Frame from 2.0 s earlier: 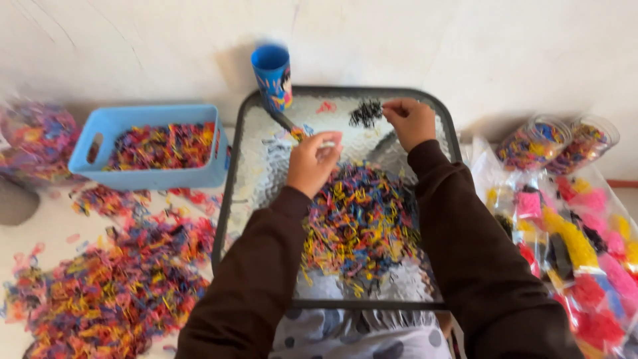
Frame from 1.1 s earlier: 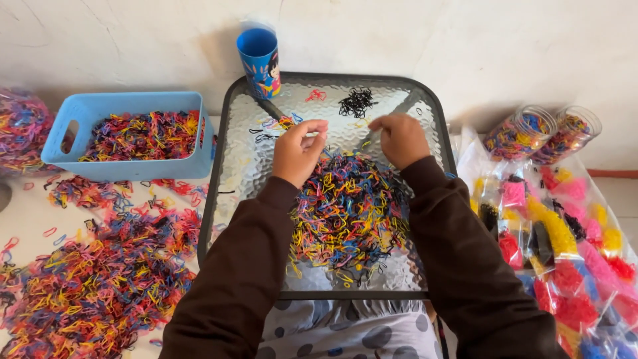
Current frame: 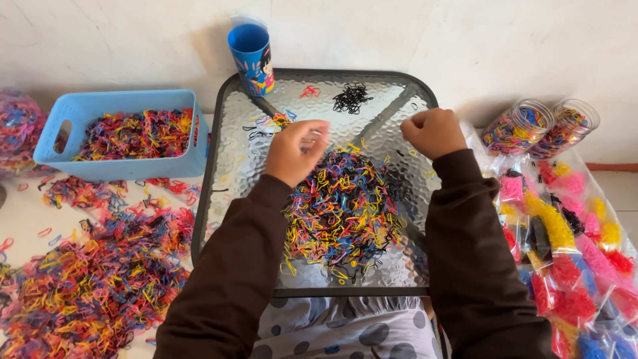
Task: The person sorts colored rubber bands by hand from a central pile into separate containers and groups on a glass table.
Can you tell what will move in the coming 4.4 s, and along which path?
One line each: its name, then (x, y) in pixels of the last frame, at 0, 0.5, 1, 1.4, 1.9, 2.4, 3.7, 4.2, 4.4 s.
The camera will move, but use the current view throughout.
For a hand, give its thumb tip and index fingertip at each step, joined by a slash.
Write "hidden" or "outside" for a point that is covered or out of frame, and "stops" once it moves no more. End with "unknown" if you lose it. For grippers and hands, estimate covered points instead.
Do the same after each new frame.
black rubber band: (415, 106) (415, 106) (380, 105) (363, 109) (359, 110) hidden hidden hidden hidden
left hand: (327, 136)/(329, 125) (333, 148)/(339, 138) (255, 135)/(251, 116) (256, 142)/(247, 128) (267, 136)/(268, 132) (267, 119)/(269, 113) (251, 146)/(255, 131) (259, 131)/(258, 134) (260, 116)/(259, 117)
right hand: (402, 126)/(406, 137) (429, 110)/(420, 100) (399, 120)/(382, 103) (382, 123)/(364, 108) (370, 123)/(359, 105) (363, 116)/(350, 106) (332, 128)/(331, 117) (339, 124)/(332, 119) (339, 125)/(332, 119)

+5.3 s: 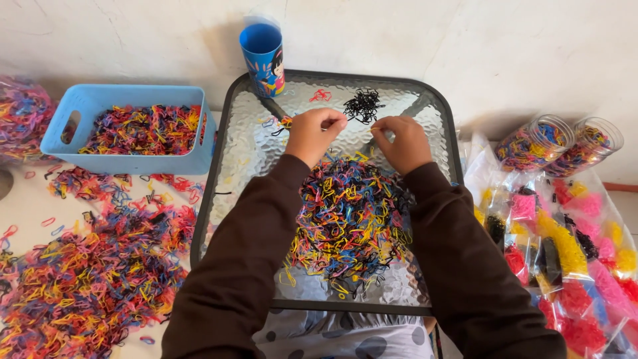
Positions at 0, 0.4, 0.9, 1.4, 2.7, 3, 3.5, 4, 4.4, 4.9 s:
black rubber band: hidden hidden hidden hidden (311, 118) (348, 125) (356, 130) (373, 121) (363, 130) (382, 113)
yellow rubber band: hidden hidden hidden hidden hidden hidden (355, 131) (371, 121) (359, 132) (356, 125)
left hand: (345, 121)/(344, 117) (340, 119)/(353, 104) (339, 110)/(348, 101) (335, 138)/(350, 124) (308, 119)/(310, 115) (342, 125)/(346, 126) (354, 134)/(352, 128) (349, 127)/(348, 118) (355, 135)/(355, 127) (349, 128)/(350, 125)
right hand: (373, 131)/(373, 126) (380, 131)/(379, 136) (390, 129)/(380, 115) (392, 124)/(376, 120) (390, 122)/(376, 121) (366, 130)/(358, 121) (359, 133)/(359, 128) (377, 120)/(379, 116) (365, 128)/(367, 123) (385, 116)/(388, 111)

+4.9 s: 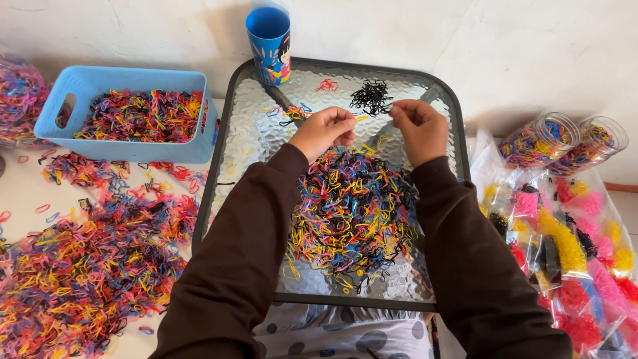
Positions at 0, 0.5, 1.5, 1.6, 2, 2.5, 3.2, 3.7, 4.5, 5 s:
small bunch of mixed-color rubber bands: (295, 114) (295, 114) (295, 114) (295, 114) (295, 114) (295, 114) (308, 124) (333, 146) (348, 133) (354, 134)
yellow rubber band: (360, 119) (361, 118) (363, 120) (365, 121) (365, 138) hidden hidden hidden hidden hidden
left hand: (353, 122)/(354, 119) (354, 122)/(355, 119) (356, 123)/(356, 121) (356, 124)/(357, 121) (360, 141)/(362, 134) (358, 149)/(367, 148) (305, 114)/(305, 97) (328, 147)/(333, 147) (346, 136)/(347, 127) (354, 139)/(353, 133)
right hand: (391, 110)/(394, 106) (402, 125)/(385, 124) (403, 126)/(386, 118) (395, 131)/(380, 125) (379, 123)/(371, 124) (366, 134)/(364, 131) (366, 135)/(364, 135) (365, 138)/(364, 138) (358, 149)/(361, 135) (355, 151)/(358, 136)

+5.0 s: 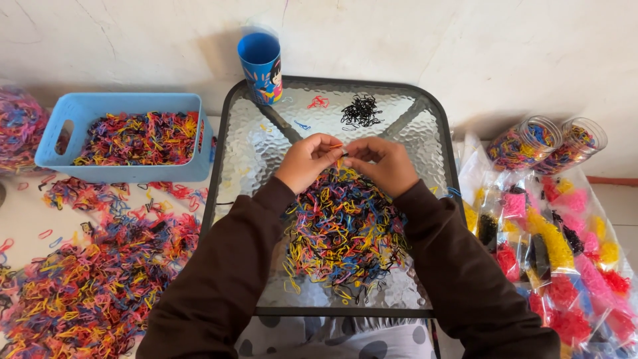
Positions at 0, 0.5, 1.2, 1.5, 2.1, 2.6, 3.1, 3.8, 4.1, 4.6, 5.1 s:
small bunch of mixed-color rubber bands: (338, 153) (333, 144) (326, 145) (318, 150) hidden hidden hidden (318, 150) (325, 154) hidden hidden
left hand: (342, 152)/(340, 144) (334, 135)/(332, 130) (324, 137)/(331, 133) (326, 149)/(334, 146) (338, 155)/(341, 152) (341, 151)/(340, 150) (341, 150)/(341, 150) (335, 149)/(332, 148) (341, 152)/(341, 151) (344, 158)/(341, 157) (341, 164)/(346, 149)
right hand: (343, 163)/(346, 148) (387, 127)/(386, 117) (362, 154)/(338, 155) (357, 155)/(346, 151) (352, 157)/(353, 153) (355, 149)/(352, 141) (350, 164)/(352, 148) (384, 139)/(367, 137) (373, 141)/(365, 130) (367, 155)/(367, 147) (369, 155)/(369, 151)

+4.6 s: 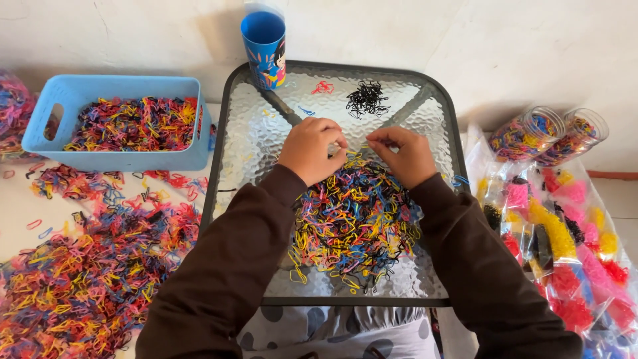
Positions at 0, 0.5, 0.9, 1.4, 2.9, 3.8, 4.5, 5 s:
left hand: (345, 148)/(342, 147) (342, 155)/(347, 140) (342, 152)/(350, 142) (343, 152)/(350, 144) (344, 152)/(351, 143) (344, 150)/(351, 142) (343, 150)/(351, 141) (332, 145)/(350, 132)
right hand: (367, 145)/(368, 138) (369, 146)/(369, 142) (421, 130)/(424, 127) (398, 141)/(377, 139) (442, 136)/(427, 133) (441, 188)/(444, 176) (446, 148)/(453, 149) (413, 150)/(409, 143)

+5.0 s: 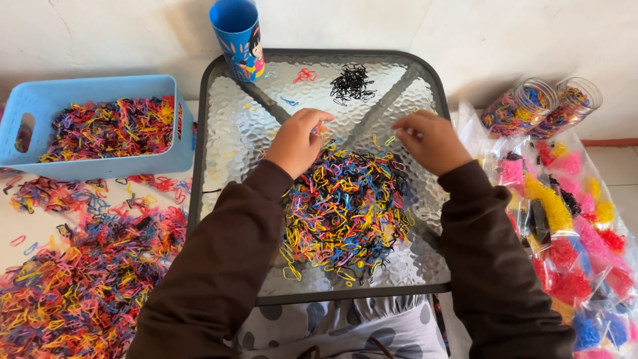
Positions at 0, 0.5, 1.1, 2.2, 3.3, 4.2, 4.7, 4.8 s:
small bunch of mixed-color rubber bands: (321, 130) (321, 129) (329, 128) (340, 139) (324, 126) hidden hidden hidden
yellow rubber band: hidden hidden hidden (349, 139) (423, 113) hidden hidden hidden
left hand: (315, 135)/(332, 120) (316, 132)/(330, 112) (336, 135)/(338, 119) (344, 145)/(339, 128) (326, 125)/(329, 119) (318, 144)/(321, 145) (341, 138)/(340, 135) (344, 138)/(344, 134)
right hand: (398, 134)/(394, 127) (387, 138)/(371, 140) (361, 138)/(355, 126) (352, 138)/(357, 130) (433, 114)/(425, 111) (387, 129)/(378, 124) (349, 150)/(349, 138) (349, 146)/(349, 140)

